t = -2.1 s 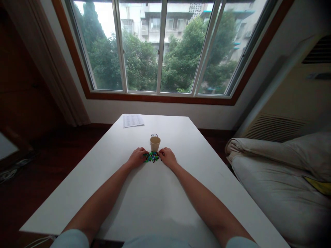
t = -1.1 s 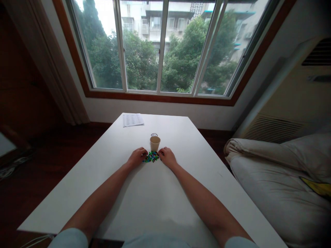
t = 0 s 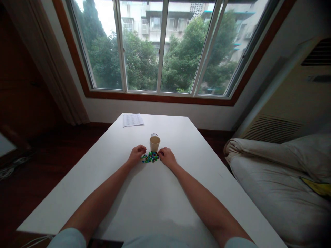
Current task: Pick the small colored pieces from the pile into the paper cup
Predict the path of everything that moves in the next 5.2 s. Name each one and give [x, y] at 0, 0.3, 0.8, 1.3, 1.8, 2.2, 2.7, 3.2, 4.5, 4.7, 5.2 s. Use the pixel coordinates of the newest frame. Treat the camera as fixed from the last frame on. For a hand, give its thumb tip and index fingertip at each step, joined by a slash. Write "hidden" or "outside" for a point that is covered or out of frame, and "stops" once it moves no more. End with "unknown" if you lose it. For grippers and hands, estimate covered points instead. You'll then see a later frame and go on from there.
left hand: [146, 151]/[146, 150] [146, 149]/[145, 148] [146, 148]/[146, 148] [148, 148]/[149, 147] [150, 147]/[149, 147] [150, 148]/[150, 147] [155, 150]/[156, 142] [146, 149]/[148, 144] [144, 159]/[149, 155] [146, 161]/[150, 155] [146, 160]/[151, 153]

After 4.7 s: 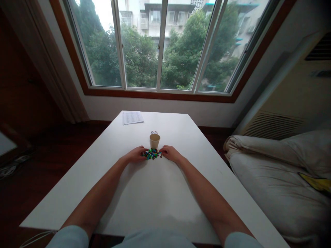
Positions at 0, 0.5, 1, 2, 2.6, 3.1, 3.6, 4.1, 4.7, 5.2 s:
small colored piece: hidden hidden hidden hidden hidden [158, 152] [162, 148] [162, 143] [158, 133] [158, 133]
right hand: [164, 154]/[159, 153] [164, 151]/[160, 151] [167, 153]/[163, 153] [163, 156]/[160, 154] [163, 153]/[161, 154] [162, 153]/[160, 153] [163, 150]/[162, 149] [163, 144]/[164, 143] [158, 134]/[159, 133] [158, 132]/[158, 131]

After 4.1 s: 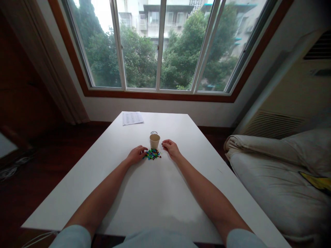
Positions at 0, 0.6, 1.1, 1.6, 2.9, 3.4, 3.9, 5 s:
small colored piece: [162, 144] [158, 134] [158, 134] hidden hidden hidden hidden hidden
small colored piece: hidden hidden hidden hidden [160, 149] [159, 138] [155, 139] hidden
right hand: [163, 144]/[164, 143] [158, 135]/[159, 134] [158, 133]/[158, 132] [166, 143]/[165, 143] [163, 151]/[161, 151] [161, 138]/[159, 139] [157, 139]/[155, 140] [168, 142]/[166, 141]

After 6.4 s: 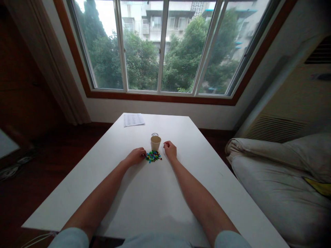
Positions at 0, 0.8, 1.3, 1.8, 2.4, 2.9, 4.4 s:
right hand: [166, 144]/[164, 145] [165, 145]/[164, 145] [165, 145]/[164, 145] [165, 145]/[164, 145] [165, 145]/[163, 145] [164, 145]/[163, 146] [161, 151]/[161, 152]

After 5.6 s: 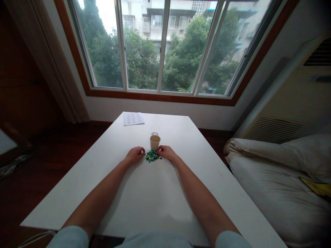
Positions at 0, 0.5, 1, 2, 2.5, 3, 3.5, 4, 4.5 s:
small colored piece: hidden hidden [158, 152] [162, 145] [161, 145] [163, 135] [158, 138] hidden hidden
right hand: [158, 152]/[158, 151] [158, 153]/[158, 153] [159, 154]/[159, 152] [163, 147]/[163, 147] [162, 147]/[162, 146] [163, 137]/[164, 137] [159, 139]/[159, 138] [164, 140]/[163, 141] [162, 157]/[159, 152]

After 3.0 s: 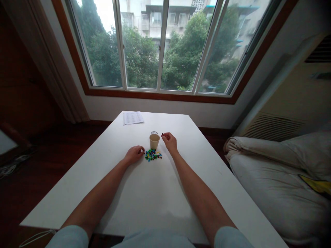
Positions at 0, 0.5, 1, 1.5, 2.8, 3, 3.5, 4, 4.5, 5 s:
small colored piece: hidden hidden hidden [158, 152] [163, 145] [162, 145] [161, 142] [160, 141] [158, 137] hidden
right hand: [162, 136]/[163, 136] [158, 138]/[158, 137] [163, 139]/[162, 140] [161, 156]/[159, 151] [164, 146]/[164, 145] [164, 145]/[164, 145] [162, 144]/[161, 144] [163, 144]/[160, 142] [159, 144]/[157, 136] [157, 145]/[155, 138]

